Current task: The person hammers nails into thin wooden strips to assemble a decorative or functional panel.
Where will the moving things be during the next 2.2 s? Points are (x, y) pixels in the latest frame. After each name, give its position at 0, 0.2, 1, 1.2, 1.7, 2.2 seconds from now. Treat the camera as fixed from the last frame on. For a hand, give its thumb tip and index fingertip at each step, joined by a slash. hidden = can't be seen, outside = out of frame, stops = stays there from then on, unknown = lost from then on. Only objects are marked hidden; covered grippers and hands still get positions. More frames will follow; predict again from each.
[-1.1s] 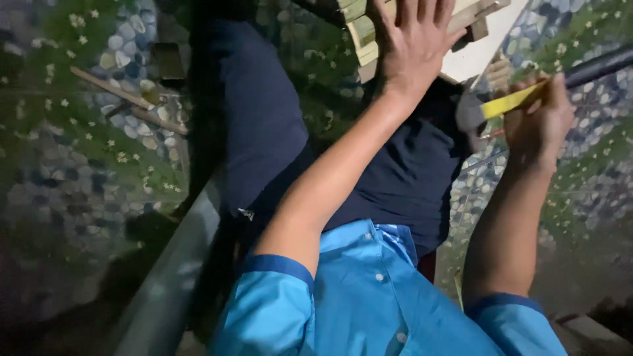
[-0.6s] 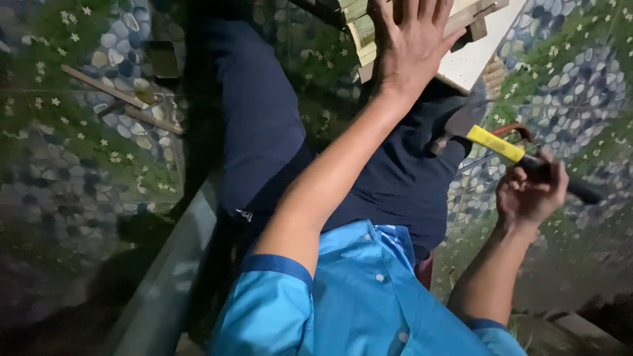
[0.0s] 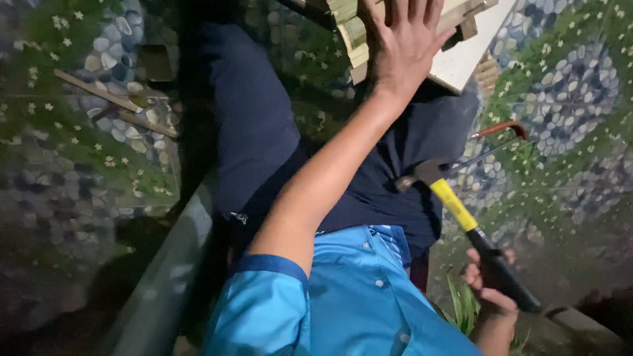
claw hammer with yellow and black handle: (468, 223) (414, 262) (498, 183) (535, 138) (529, 110) (523, 104)
right hand: (484, 299)/(503, 259) (443, 310)/(435, 302) (479, 226)/(494, 195) (505, 180)/(527, 151) (501, 156)/(531, 128) (505, 149)/(531, 115)

